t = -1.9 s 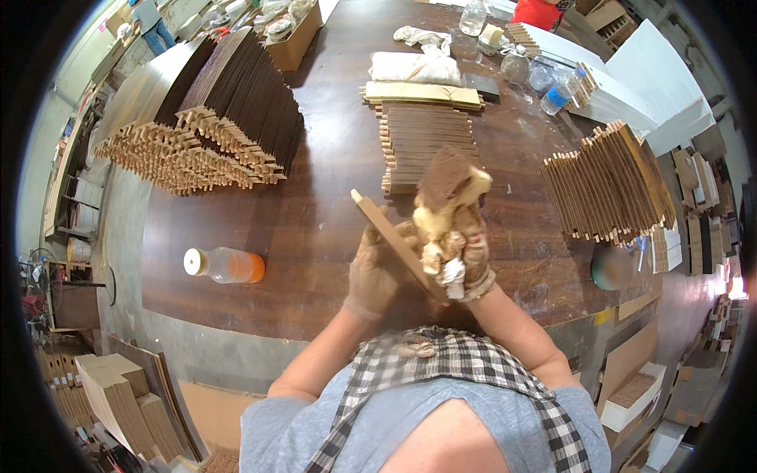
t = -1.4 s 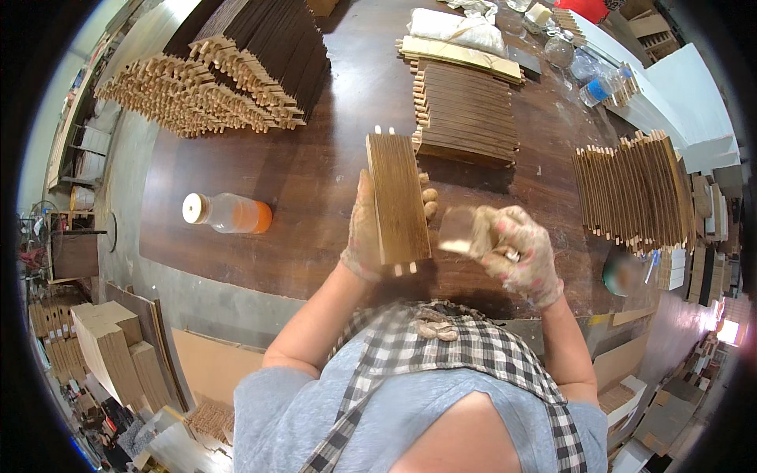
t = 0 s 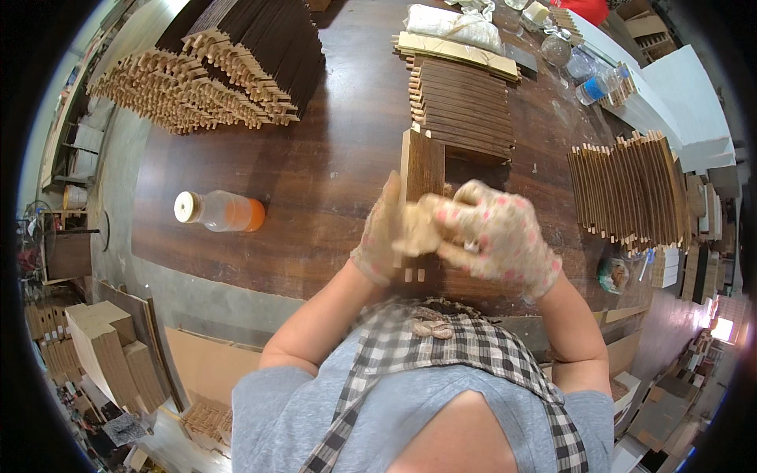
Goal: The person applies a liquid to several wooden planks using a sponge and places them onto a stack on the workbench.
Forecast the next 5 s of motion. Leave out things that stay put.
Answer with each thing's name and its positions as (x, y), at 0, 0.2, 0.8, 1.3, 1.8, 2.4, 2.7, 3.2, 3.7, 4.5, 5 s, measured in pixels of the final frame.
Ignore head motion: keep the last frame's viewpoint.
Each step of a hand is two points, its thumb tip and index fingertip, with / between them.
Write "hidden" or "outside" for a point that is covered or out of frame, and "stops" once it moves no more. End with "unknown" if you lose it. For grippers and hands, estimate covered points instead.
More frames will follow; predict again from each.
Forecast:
brown-faced yellow sponge with rag: (423, 228) (432, 184) (493, 166) (508, 166) (461, 104) (468, 115) (494, 112) (430, 205) (484, 183) (455, 195) (480, 203)
brown wooden plank with dowels: (422, 195) (421, 215) (407, 214) (400, 213) (427, 228) (423, 223) (423, 225) (394, 143) outside (406, 255) outside
left hand: (394, 161)/(454, 178) (391, 181)/(440, 192) (382, 184)/(433, 197) (375, 181)/(428, 194) (402, 194)/(448, 216) (402, 191)/(445, 202) (402, 191)/(446, 206) (370, 120)/(404, 123) outside (429, 203)/(446, 207) (310, 31)/outside
right hand: (441, 238)/(430, 202) (452, 196)/(447, 165) (495, 180)/(497, 143) (511, 182)/(512, 147) (450, 124)/(470, 97) (452, 143)/(478, 106) (469, 131)/(496, 104) (417, 235)/(440, 178) (477, 200)/(494, 156) (438, 220)/(471, 169) (472, 217)/(490, 172)

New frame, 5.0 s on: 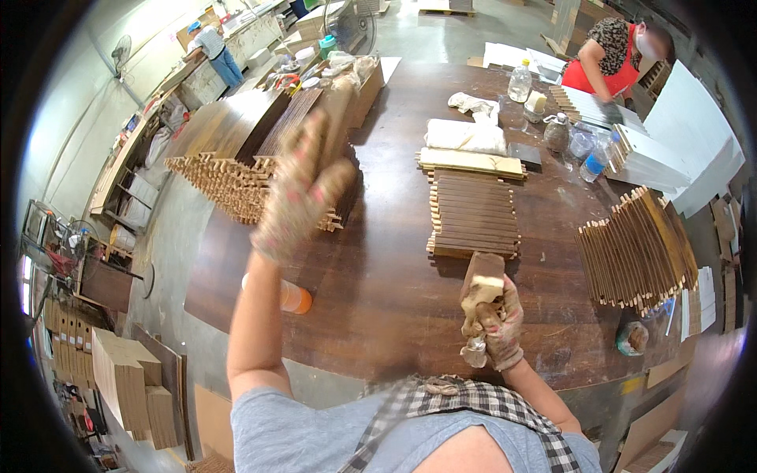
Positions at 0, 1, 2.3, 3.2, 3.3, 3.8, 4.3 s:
brown-faced yellow sponge with rag: (483, 293) (534, 293) (481, 307) (468, 240) (499, 202) (441, 300) (484, 291)
brown wooden plank with dowels: (334, 130) (282, 122) stops
brown wooden plank with dowels: (471, 253) (471, 253) (433, 291) (454, 310) (456, 309) (427, 255) (413, 260)
left hand: (348, 171)/(329, 115) (454, 281)/(467, 251) (411, 272)/(433, 263) (438, 284)/(472, 289) (438, 284)/(470, 291) (411, 242)/(449, 252) (395, 242)/(427, 242)
right hand: (475, 305)/(491, 268) (529, 303)/(538, 284) (489, 332)/(493, 294) (463, 249)/(485, 217) (480, 222)/(496, 198) (434, 322)/(448, 271) (487, 308)/(499, 269)

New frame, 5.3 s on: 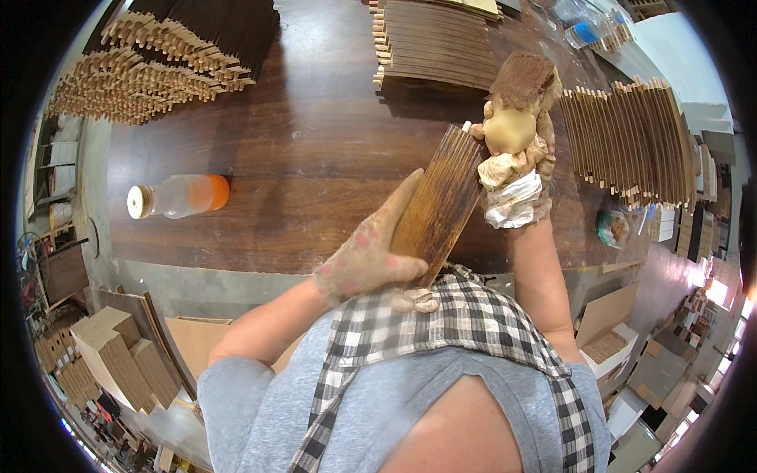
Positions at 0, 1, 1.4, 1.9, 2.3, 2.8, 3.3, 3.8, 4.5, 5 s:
brown-faced yellow sponge with rag: (516, 124) (514, 114) (422, 135) (487, 130) (484, 128) (420, 188) (487, 145) (443, 47) (505, 143) (496, 135)
brown wooden plank with dowels: (440, 203) (395, 183) (394, 196) (388, 185) (373, 171) (350, 133) (358, 133) (416, 175) (312, 5) outside
left hand: (421, 270)/(415, 174) (358, 157)/(424, 161) (366, 155)/(422, 170) (351, 148)/(416, 163) (331, 126)/(402, 133) (306, 100)/(366, 93) (312, 101)/(377, 89) (397, 125)/(439, 143) (342, 42)/outside unknown
right hand: (532, 133)/(500, 110) (524, 123)/(513, 89) (453, 162)/(446, 105) (492, 155)/(493, 109) (503, 151)/(500, 106) (448, 201)/(440, 167) (491, 172)/(497, 126) (433, 56)/(467, 30) (500, 158)/(526, 117) (490, 148)/(513, 113)

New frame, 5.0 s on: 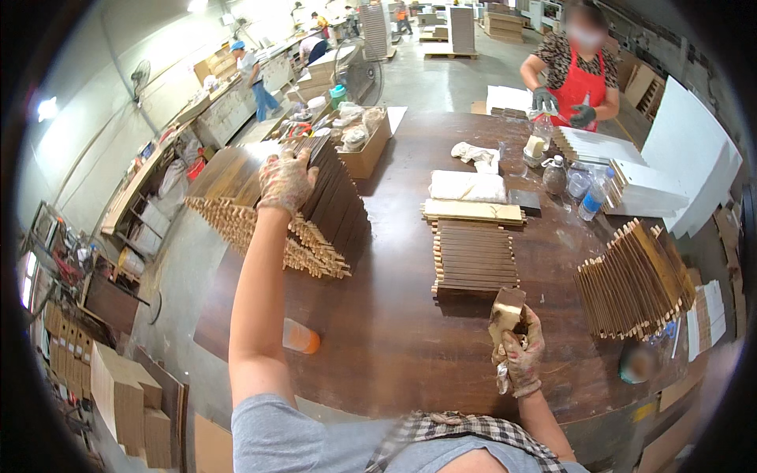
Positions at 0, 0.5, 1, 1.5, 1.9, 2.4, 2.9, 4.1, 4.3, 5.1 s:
brown-faced yellow sponge with rag: (506, 322) (537, 321) (545, 337) (501, 331) (488, 319) (493, 314) (434, 364) (423, 358) (456, 354) (390, 373)
brown wooden plank with dowels: (296, 160) (280, 167) stops
brown wooden plank with dowels: (475, 293) (475, 293) (476, 316) (439, 345) (445, 350) (435, 349) (419, 322) (415, 314) (413, 316) (439, 323)
left hand: (310, 173)/(300, 152) (456, 301)/(466, 275) (475, 330)/(479, 298) (448, 345)/(440, 323) (451, 346)/(456, 317) (410, 323)/(450, 324) (390, 298)/(427, 294) (391, 294)/(419, 293) (383, 292)/(421, 292) (417, 301)/(447, 302)
right hand: (501, 331)/(518, 304) (534, 327)/(546, 309) (554, 338)/(554, 324) (510, 349)/(515, 317) (494, 339)/(499, 307) (500, 330)/(501, 303) (460, 376)/(453, 351) (445, 368)/(436, 348) (473, 373)/(463, 337) (396, 380)/(401, 336)

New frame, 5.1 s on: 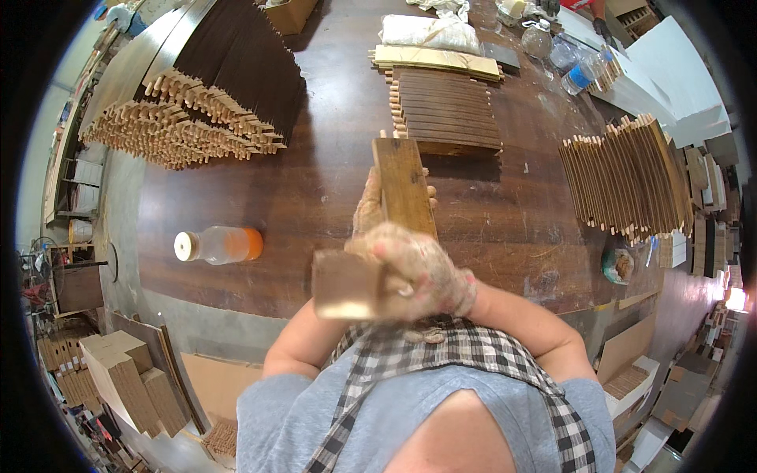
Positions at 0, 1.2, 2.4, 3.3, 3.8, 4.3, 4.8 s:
brown-faced yellow sponge with rag: (355, 286) (473, 217) (465, 189) (403, 267) (423, 135) (468, 170) (456, 84)
brown wooden plank with dowels: (406, 199) (371, 209) (399, 228) (392, 206) (408, 224) (396, 210) (419, 240)
left hand: (374, 173)/(415, 170) (336, 174)/(397, 166) (363, 192)/(414, 194) (361, 177)/(420, 182) (377, 193)/(424, 196) (371, 181)/(419, 188) (387, 203)/(428, 210)
right hand: (364, 293)/(361, 231) (481, 243)/(484, 197) (475, 218)/(477, 178) (432, 275)/(422, 239) (428, 154)/(439, 130) (464, 206)/(465, 164) (440, 104)/(459, 75)

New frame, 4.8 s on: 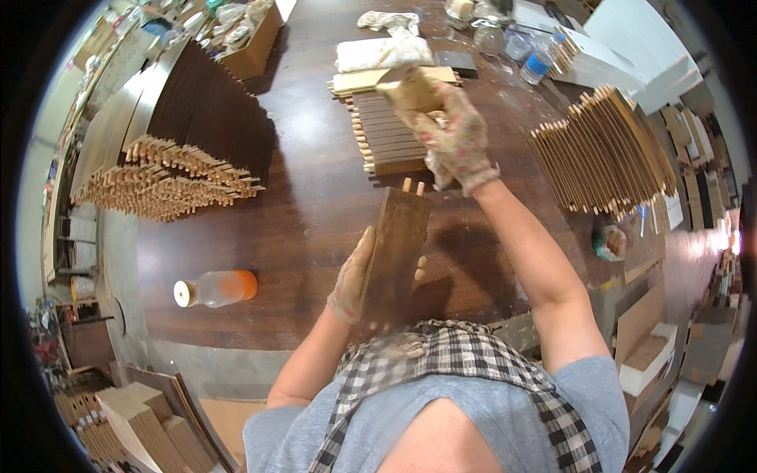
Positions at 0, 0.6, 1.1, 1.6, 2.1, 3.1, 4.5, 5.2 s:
brown-faced yellow sponge with rag: (412, 101) (350, 233) (415, 226) (453, 224) (441, 228) (513, 230) (498, 211) (477, 209)
brown wooden plank with dowels: (395, 258) (350, 199) (136, 65) (299, 144) (285, 151) stops
brown wooden plank with dowels: (408, 168) (408, 168) (408, 168) (408, 168) (408, 168) (439, 182) (449, 242) (436, 253)
left hand: (366, 227)/(406, 227) (346, 206)/(379, 200) (163, 83)/(133, 53) (316, 154)/(294, 130) (294, 159)/(284, 140) (419, 208)/(412, 173) (409, 249)/(425, 235) (393, 241)/(440, 240)
right hand: (400, 123)/(414, 91) (355, 262)/(354, 223) (411, 248)/(413, 197) (452, 244)/(460, 204) (442, 247)/(450, 210) (514, 238)/(517, 215) (501, 216)/(495, 194) (494, 225)/(481, 188)

